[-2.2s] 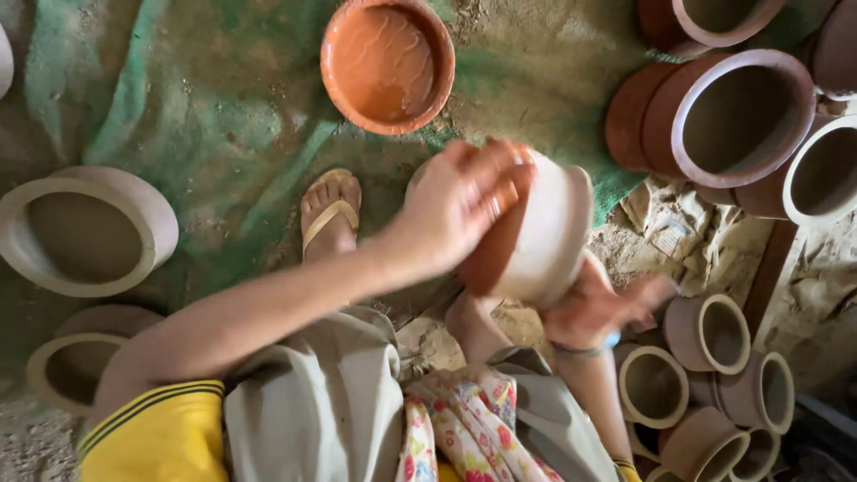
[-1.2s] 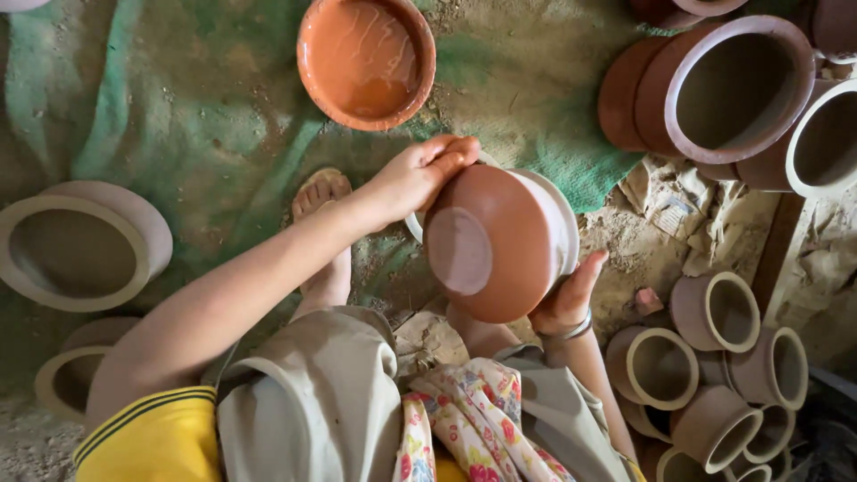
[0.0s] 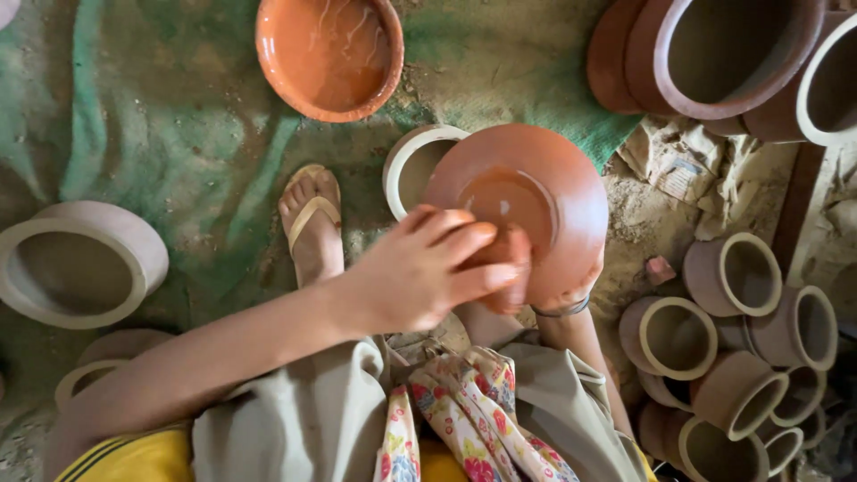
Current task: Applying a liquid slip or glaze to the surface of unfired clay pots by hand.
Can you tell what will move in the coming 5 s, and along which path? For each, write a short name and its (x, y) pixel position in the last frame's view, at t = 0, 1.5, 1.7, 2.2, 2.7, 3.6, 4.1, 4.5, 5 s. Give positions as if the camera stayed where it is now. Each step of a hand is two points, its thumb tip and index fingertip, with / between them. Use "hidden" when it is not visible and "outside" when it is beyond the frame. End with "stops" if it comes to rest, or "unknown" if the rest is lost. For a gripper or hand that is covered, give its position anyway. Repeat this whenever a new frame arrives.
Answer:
wide clay pot coated in orange slip: (517, 217) (524, 218) (522, 217) (523, 211) (524, 204) (476, 212) (481, 220) (469, 219) (455, 220)
orange slip-soaked cloth: (501, 265) (497, 260) (505, 263) (472, 268) (508, 256) (491, 265) (473, 219) (459, 182) (461, 155)
left hand: (465, 276)/(514, 259) (467, 283)/(511, 254) (473, 288)/(516, 259) (457, 285)/(485, 255) (503, 285)/(524, 244) (486, 289)/(505, 273) (467, 242)/(494, 219) (468, 213)/(464, 191) (473, 172)/(476, 152)
right hand: (586, 229)/(551, 204) (597, 231)/(565, 208) (597, 231)/(567, 210) (608, 231)/(581, 203) (611, 220)/(573, 186) (582, 252)/(481, 223) (588, 238)/(491, 208) (574, 257)/(485, 225) (565, 257)/(494, 231)

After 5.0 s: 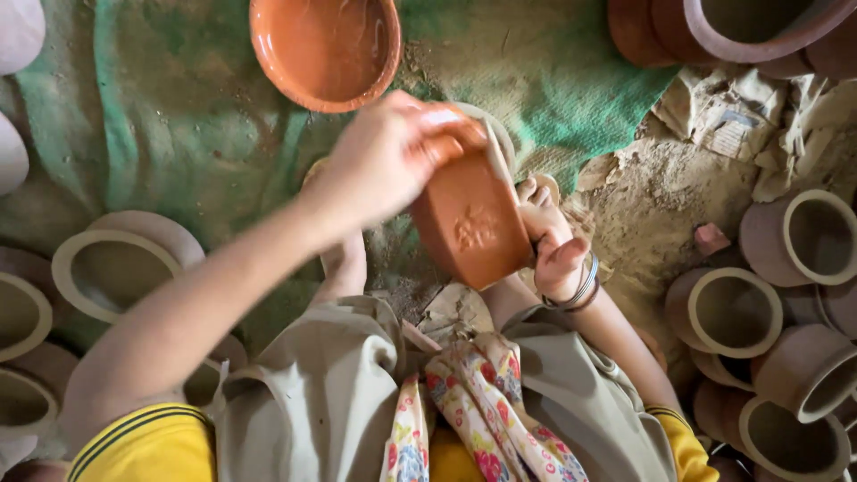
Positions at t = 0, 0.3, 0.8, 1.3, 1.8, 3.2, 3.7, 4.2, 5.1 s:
wide clay pot coated in orange slip: (471, 204) (479, 201) (462, 222) (472, 196) (489, 188) (475, 184) (474, 229) (483, 182) (468, 201)
orange slip-soaked cloth: (453, 137) (503, 254) (423, 123) (440, 182) (488, 243) (518, 251) (422, 126) (481, 221) (438, 141)
left hand: (466, 153)/(469, 131) (492, 262)/(507, 239) (438, 138)/(456, 125) (485, 213)/(482, 187) (491, 262)/(502, 235) (504, 257)/(513, 239) (437, 146)/(457, 139) (477, 243)/(493, 226) (459, 167)/(473, 150)
right hand: (591, 233)/(516, 211) (608, 218)/(495, 202) (639, 231)/(478, 231) (603, 203)/(491, 189) (619, 179)/(508, 172) (638, 168)/(505, 196) (675, 220)/(530, 247) (576, 163)/(489, 174) (596, 214)/(500, 213)

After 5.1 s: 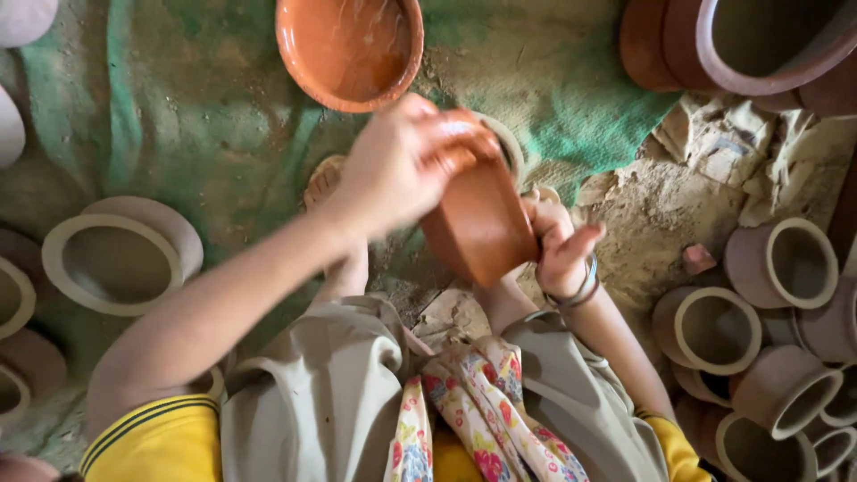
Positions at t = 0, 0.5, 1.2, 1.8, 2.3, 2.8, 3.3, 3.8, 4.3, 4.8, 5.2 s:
wide clay pot coated in orange slip: (475, 204) (473, 202) (493, 184) (516, 189) (534, 178) (564, 176) (527, 159) (487, 178) (494, 182) stops
orange slip-soaked cloth: (458, 142) (500, 245) (510, 245) (430, 105) (497, 185) (397, 139) (409, 147) (402, 127) (497, 128) (472, 172) (516, 257)
left hand: (477, 169)/(492, 153) (500, 264)/(514, 240) (504, 270)/(511, 246) (438, 117)/(452, 96) (478, 213)/(504, 182) (408, 168)/(410, 134) (420, 177)/(414, 136) (413, 151)/(414, 107) (492, 170)/(501, 150) (458, 206)/(487, 167) (489, 265)/(520, 251)
right hand: (604, 225)/(505, 218) (625, 210)/(506, 202) (622, 179)/(512, 193) (627, 172)/(558, 148) (606, 176)/(567, 155) (656, 170)/(607, 144) (499, 206)/(516, 215) (448, 266)/(468, 220) (540, 229)/(543, 207) (571, 212)/(597, 186) (609, 208)/(635, 184)

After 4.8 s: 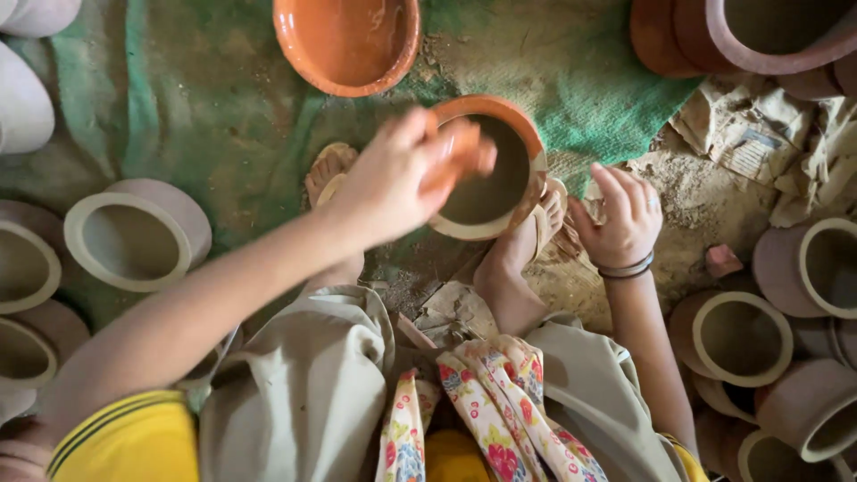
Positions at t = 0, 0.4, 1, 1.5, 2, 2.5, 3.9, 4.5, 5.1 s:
wide clay pot coated in orange slip: (477, 166) (477, 166) (477, 166) (477, 166) (477, 166) (468, 174) hidden hidden outside
orange slip-soaked cloth: (459, 153) (510, 240) (424, 130) (544, 223) (392, 148) (349, 163) (306, 163) (190, 220) (233, 226)
pale grey clay pot: (137, 234) (137, 234) (137, 234) (137, 234) (137, 234) (137, 234) (137, 234) (137, 234) (239, 187)
left hand: (447, 188)/(474, 147) (482, 249)/(513, 234) (403, 158)/(427, 120) (510, 240)/(537, 228) (378, 188)/(394, 173) (318, 181)/(346, 158) (280, 191)/(296, 157) (216, 214)/(174, 200) (239, 235)/(249, 225)
right hand: (572, 194)/(597, 165) (613, 189)/(639, 162) (610, 189)/(628, 167) (616, 186)/(630, 164) (597, 181)/(612, 157) (454, 257)/(465, 246) unknown

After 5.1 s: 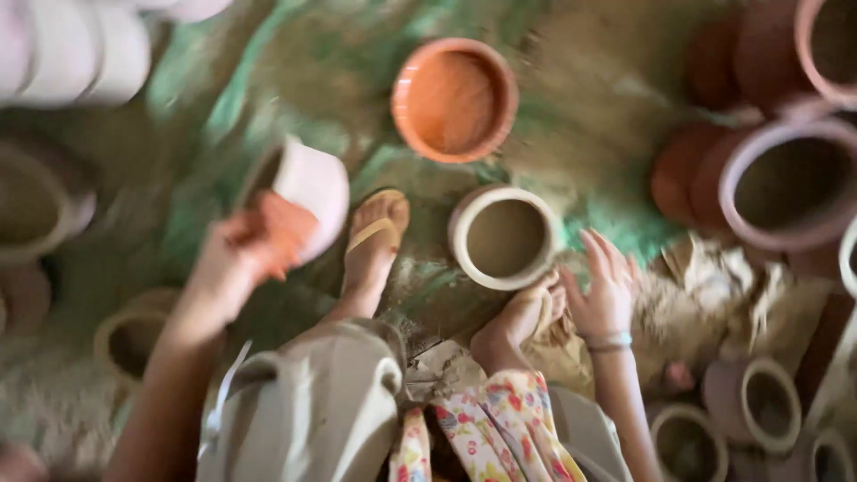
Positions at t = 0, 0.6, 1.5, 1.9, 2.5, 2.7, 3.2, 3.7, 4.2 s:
orange slip-soaked cloth: (279, 230) (517, 217) (448, 125) (470, 119) (481, 123) (496, 129) (487, 190) (558, 220) (569, 241)
pale grey clay pot: (297, 198) (534, 277) (531, 260) (532, 261) (525, 269) (527, 269) (529, 264) (527, 268) (529, 260)
left hand: (282, 239)/(291, 233) (502, 249)/(520, 229) (444, 127)/(442, 101) (480, 142)/(478, 112) (482, 130)/(481, 113) (496, 140)/(497, 117) (484, 189)/(485, 193) (557, 231)/(561, 218) (558, 269)/(585, 252)
right hand: (560, 268)/(585, 232) (570, 283)/(545, 288) (596, 257)/(560, 242) (596, 257)/(560, 242) (592, 264)/(557, 251) (593, 264)/(559, 249) (587, 255)/(555, 240) (580, 248)/(548, 240) (580, 248)/(549, 238)

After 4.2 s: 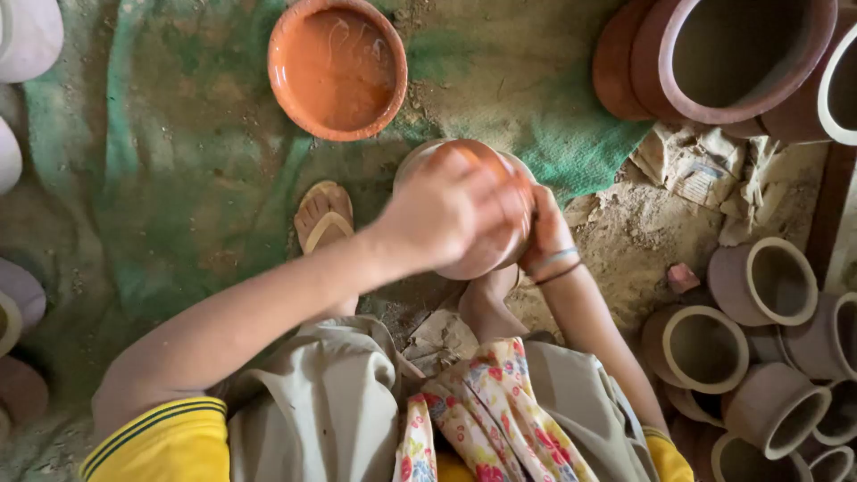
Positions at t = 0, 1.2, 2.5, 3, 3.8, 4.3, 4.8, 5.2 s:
orange slip-soaked cloth: (495, 187) (479, 180) (501, 219) (459, 149) (469, 120) (447, 144) (460, 116) (525, 225)
pale grey clay pot: (471, 210) (512, 211) (507, 214) (501, 216) (518, 202) (500, 211) (511, 206) (511, 196)
left hand: (489, 222)/(515, 196) (456, 215)/(499, 189) (471, 247)/(522, 223) (446, 175)/(458, 130) (460, 158)/(481, 120) (445, 169)/(465, 134) (457, 151)/(485, 126) (517, 234)/(542, 203)
right hand: (531, 182)/(498, 176) (634, 235)/(553, 219) (628, 224)/(534, 209) (629, 229)/(542, 208) (641, 226)/(567, 193) (614, 222)/(541, 192) (626, 231)/(554, 190) (615, 245)/(559, 224)

